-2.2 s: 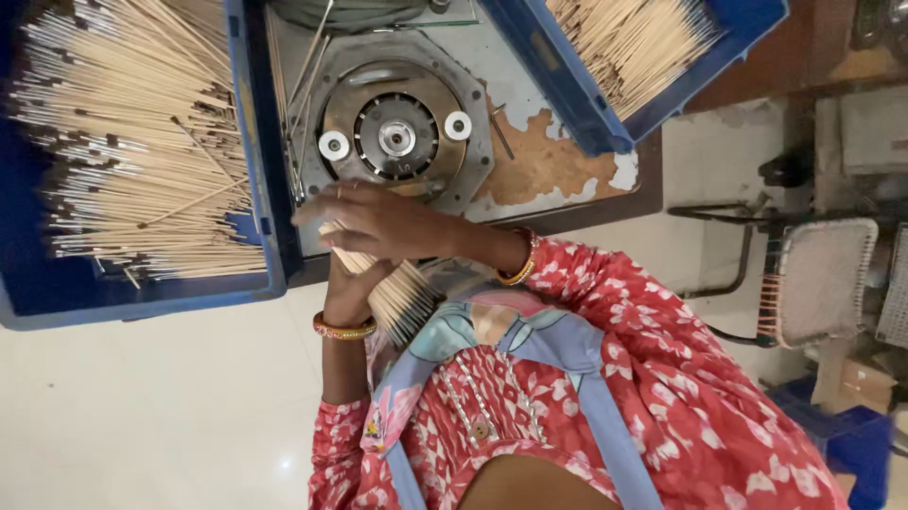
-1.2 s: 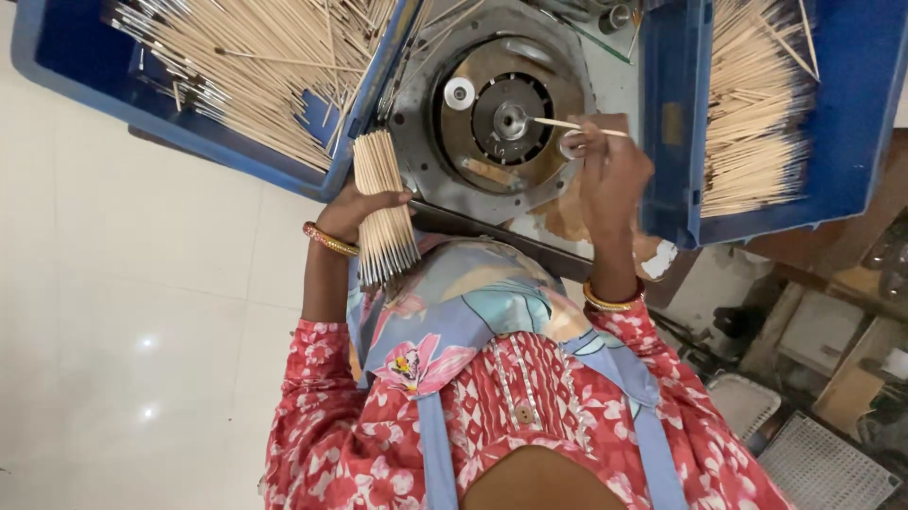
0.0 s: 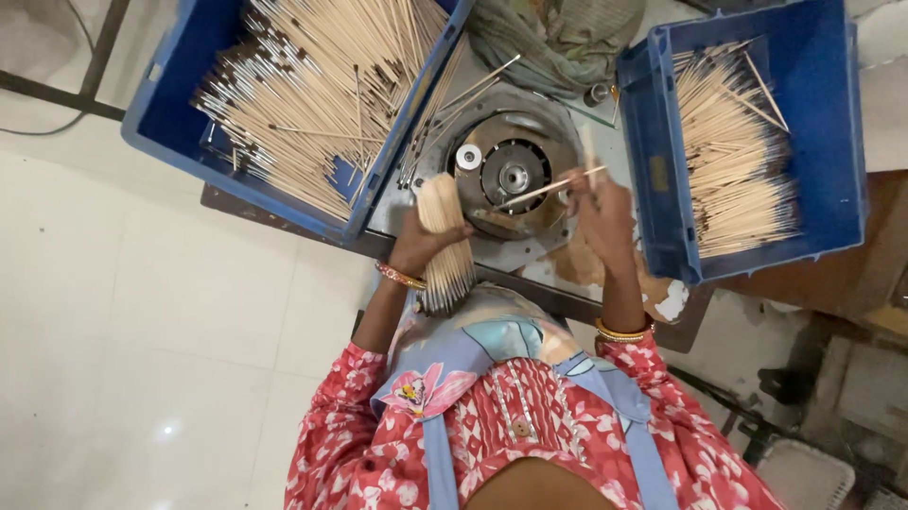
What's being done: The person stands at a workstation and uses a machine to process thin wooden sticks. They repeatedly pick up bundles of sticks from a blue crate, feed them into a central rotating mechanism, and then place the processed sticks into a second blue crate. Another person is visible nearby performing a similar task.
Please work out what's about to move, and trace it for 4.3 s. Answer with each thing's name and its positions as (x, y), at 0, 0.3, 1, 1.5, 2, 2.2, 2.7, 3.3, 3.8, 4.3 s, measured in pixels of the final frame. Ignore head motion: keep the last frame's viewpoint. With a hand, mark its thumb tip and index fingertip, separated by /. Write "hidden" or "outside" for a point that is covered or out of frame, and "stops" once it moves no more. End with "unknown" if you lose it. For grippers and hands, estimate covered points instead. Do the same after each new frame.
large bundle of wooden paintbrushes: (445, 244) (426, 241) (447, 230) (422, 223) (422, 243) (430, 239) (425, 236) (408, 243) (422, 257) (383, 212)
small bunch of wooden paintbrushes: (589, 170) (531, 149) (496, 180) (599, 131) (515, 148) (548, 135) (517, 133) (581, 163) (509, 166) (489, 122)
left hand: (470, 237)/(460, 215) (434, 211)/(433, 206) (468, 231)/(459, 187) (442, 203)/(436, 193) (436, 222)/(430, 208) (448, 226)/(441, 202) (443, 213)/(437, 206) (425, 229)/(419, 218) (438, 247)/(430, 229) (407, 204)/(397, 180)
right hand: (570, 179)/(565, 181) (534, 158)/(531, 155) (509, 196)/(499, 189) (581, 144)/(581, 146) (524, 161)/(529, 158) (532, 147)/(528, 153) (524, 155)/(527, 146) (564, 158)/(558, 158) (516, 178)/(518, 168) (497, 155)/(506, 127)

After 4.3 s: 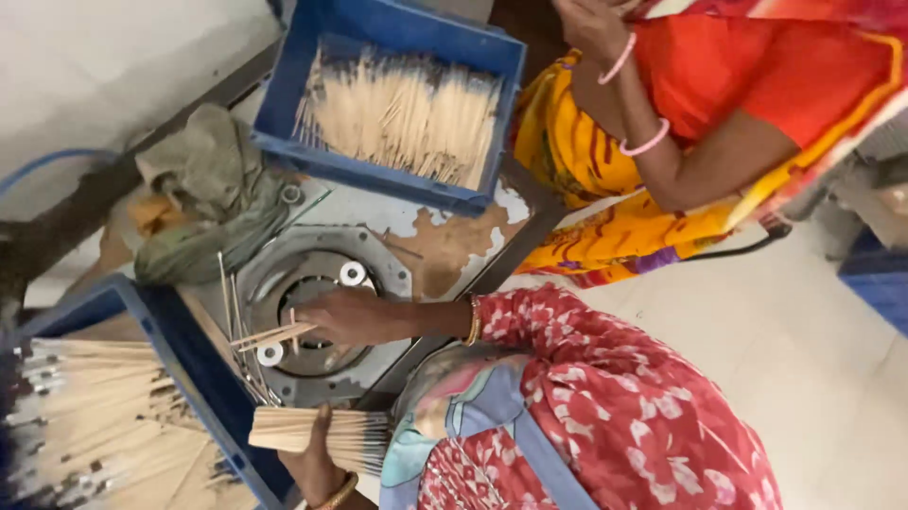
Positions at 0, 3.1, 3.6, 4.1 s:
small bunch of wooden paintbrushes: (277, 336) (292, 344) (298, 350) (316, 382)
right hand: (310, 337)/(291, 320) (327, 354)/(298, 349) (338, 327)/(326, 320) (323, 364)/(305, 366)

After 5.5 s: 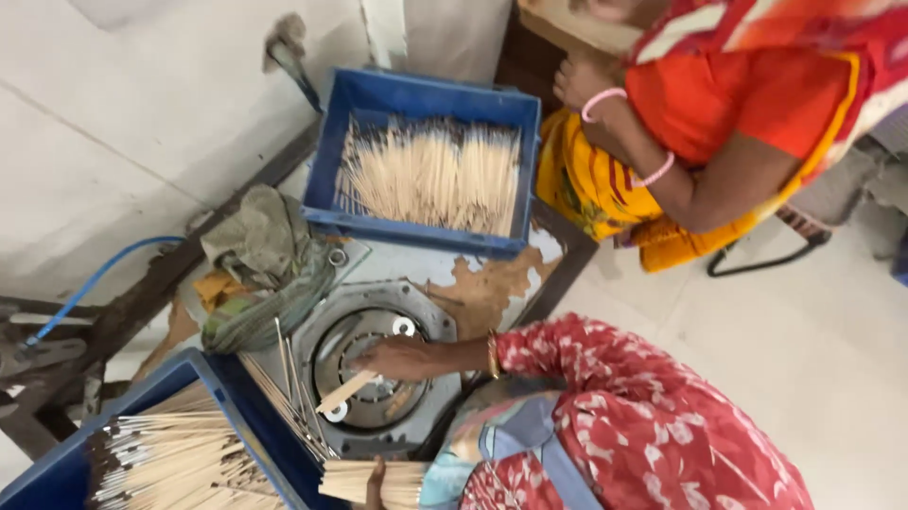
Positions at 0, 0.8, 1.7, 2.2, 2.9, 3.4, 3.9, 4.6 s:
large bundle of wooden paintbrushes: (375, 482) (373, 470) (436, 462) (431, 450) (437, 461) (428, 452) stops
small bunch of wooden paintbrushes: (350, 388) (387, 377) (416, 314) (415, 323) (396, 348) (400, 323) (391, 346) (387, 344)
left hand: (378, 460)/(367, 454) (384, 450)/(354, 435) (423, 444)/(425, 435) (430, 430)/(417, 423) (427, 441)/(420, 432) (426, 427)/(417, 425) (428, 438)/(416, 432) (425, 434)/(412, 431)
right hand: (364, 371)/(362, 378) (392, 410)/(395, 422) (425, 317)/(416, 315) (409, 340)/(402, 344) (412, 338)/(396, 335) (414, 360)/(400, 355) (400, 352)/(385, 350) (404, 336)/(388, 332)

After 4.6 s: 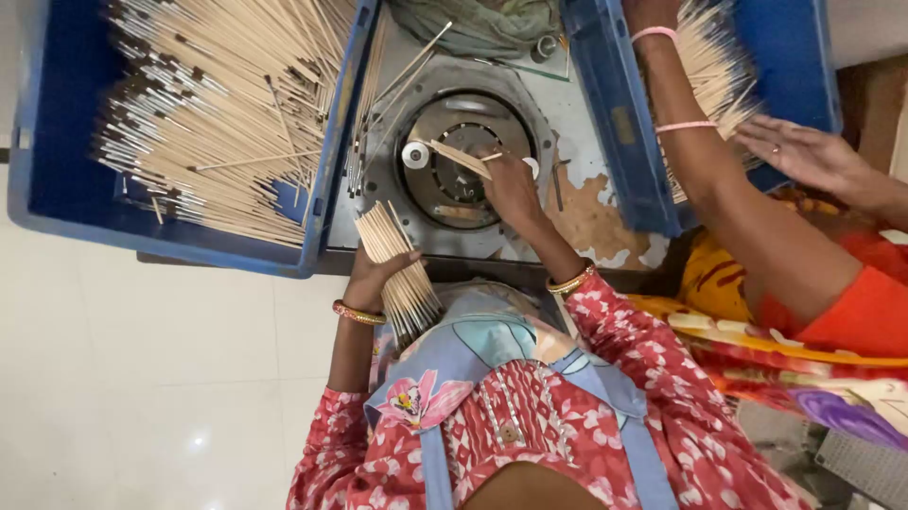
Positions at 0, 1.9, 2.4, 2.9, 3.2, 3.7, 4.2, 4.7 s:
large bundle of wooden paintbrushes: (397, 272) hidden (367, 236) (388, 251) (381, 249) (376, 243) (354, 250) (373, 232)
small bunch of wooden paintbrushes: (465, 160) (413, 144) (436, 129) (419, 221) (452, 150) (424, 185) (434, 120) (435, 173)
right hand: (484, 173)/(480, 154) (436, 182)/(436, 155) (463, 140)/(461, 148) (431, 218)/(429, 200) (472, 170)/(471, 145) (420, 201)/(426, 182) (445, 137)/(458, 129) (437, 184)/(443, 172)

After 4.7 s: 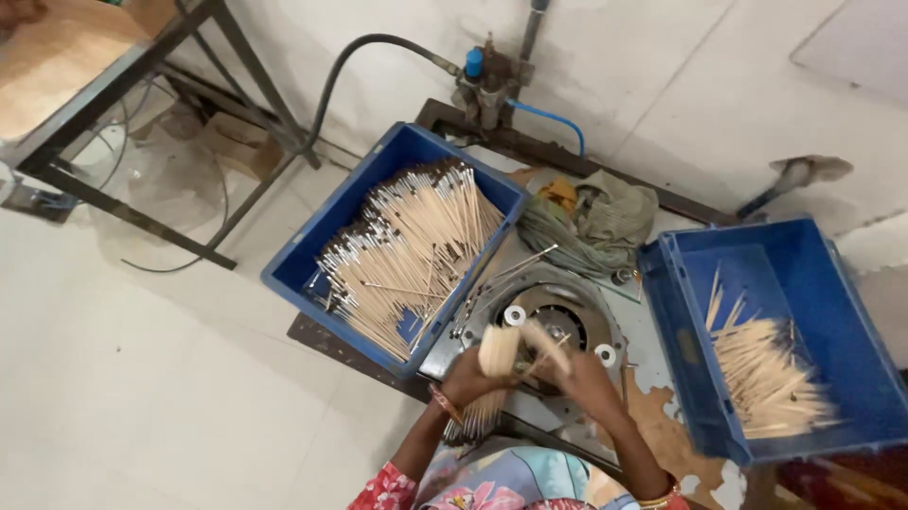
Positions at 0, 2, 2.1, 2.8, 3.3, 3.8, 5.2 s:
large bundle of wooden paintbrushes: (490, 380) hidden (424, 367) (431, 347) (453, 370) (452, 364) (471, 371)
small bunch of wooden paintbrushes: (549, 348) (524, 314) (517, 310) (545, 303) (534, 318) (546, 310) (498, 352)
right hand: (550, 356)/(554, 350) (549, 324)/(549, 306) (536, 323)/(540, 306) (546, 326)/(560, 304) (544, 335)/(548, 312) (563, 335)/(563, 312) (495, 368)/(496, 350)

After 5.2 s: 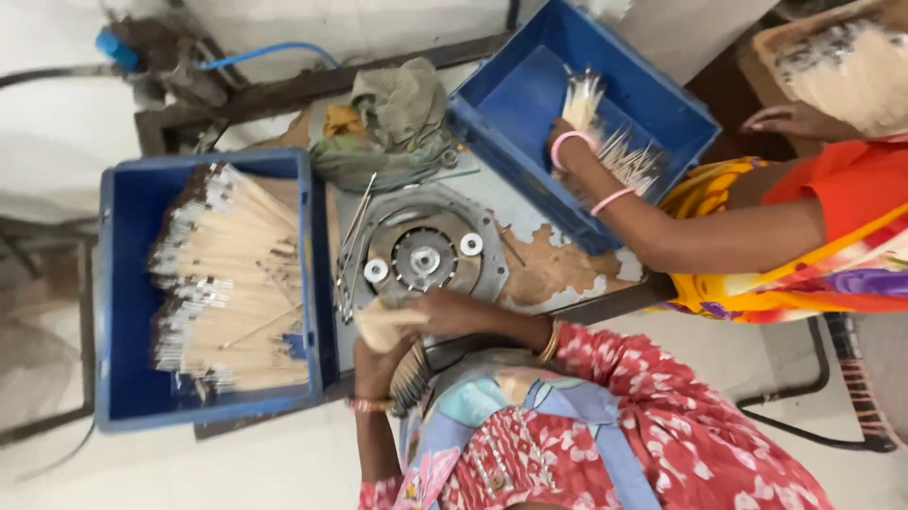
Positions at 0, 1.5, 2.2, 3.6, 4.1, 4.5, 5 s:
large bundle of wooden paintbrushes: (393, 351) (404, 351) (403, 351) (403, 345) (407, 359) (405, 334) (407, 348)
small bunch of wooden paintbrushes: (404, 316) (434, 242) (431, 250) (457, 267) (436, 251) (463, 231) (441, 248)
left hand: (409, 333)/(397, 317) (417, 339)/(411, 330) (413, 337)/(406, 330) (424, 336)/(397, 310) (417, 348)/(416, 338) (428, 324)/(416, 311) (420, 338)/(416, 329)
right hand: (411, 332)/(403, 314) (441, 261)/(441, 249) (452, 257)/(447, 243) (447, 284)/(446, 275) (440, 266)/(440, 256) (440, 264)/(444, 250) (439, 270)/(441, 260)

